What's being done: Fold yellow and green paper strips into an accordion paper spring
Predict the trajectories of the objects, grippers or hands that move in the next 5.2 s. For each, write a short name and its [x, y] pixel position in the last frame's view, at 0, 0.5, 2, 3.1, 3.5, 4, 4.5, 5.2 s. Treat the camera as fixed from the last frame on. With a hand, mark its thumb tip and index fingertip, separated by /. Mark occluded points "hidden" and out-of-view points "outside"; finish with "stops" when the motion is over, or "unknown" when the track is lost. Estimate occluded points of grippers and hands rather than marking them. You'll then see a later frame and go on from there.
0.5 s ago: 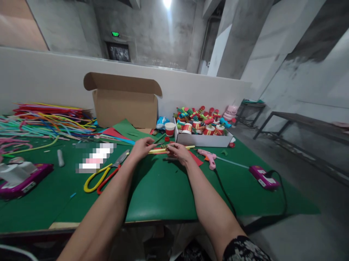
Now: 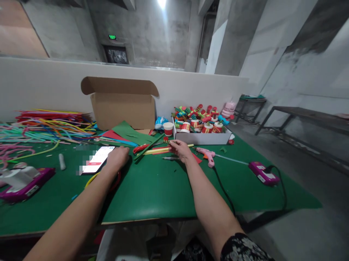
yellow and green accordion paper spring: [167, 140] [167, 139] [169, 142] [164, 147] [167, 144] [167, 144] [167, 144] hidden
long yellow paper strip: [162, 149] [162, 149] [162, 149] [162, 149] [162, 149] [162, 149] [169, 150] [161, 121]
left hand: [126, 154]/[128, 155] [155, 157]/[155, 156] [171, 204]/[181, 211] [158, 151]/[161, 152] [160, 152]/[158, 152] [158, 150]/[161, 150] [161, 154]/[159, 154] [155, 140]/[156, 143]
right hand: [169, 141]/[170, 142] [170, 140]/[171, 141] [172, 140]/[172, 142] [182, 135]/[179, 139] [182, 135]/[179, 139] [181, 135]/[178, 139] [182, 135]/[179, 139] [166, 139]/[166, 143]

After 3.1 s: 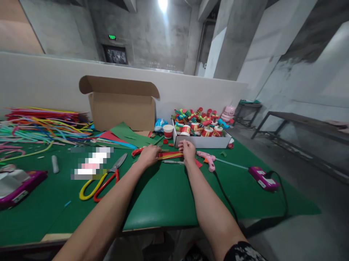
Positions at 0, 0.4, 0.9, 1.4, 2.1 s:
long yellow paper strip: [171, 156] [171, 156] [171, 156] [174, 156] [168, 125]
left hand: [158, 154]/[161, 154] [160, 155]/[158, 155] [158, 152]/[161, 153] [161, 157]/[159, 157] [156, 143]/[156, 145]
right hand: [183, 138]/[180, 142] [183, 138]/[180, 142] [182, 138]/[179, 142] [182, 138]/[180, 142] [168, 142]/[167, 146]

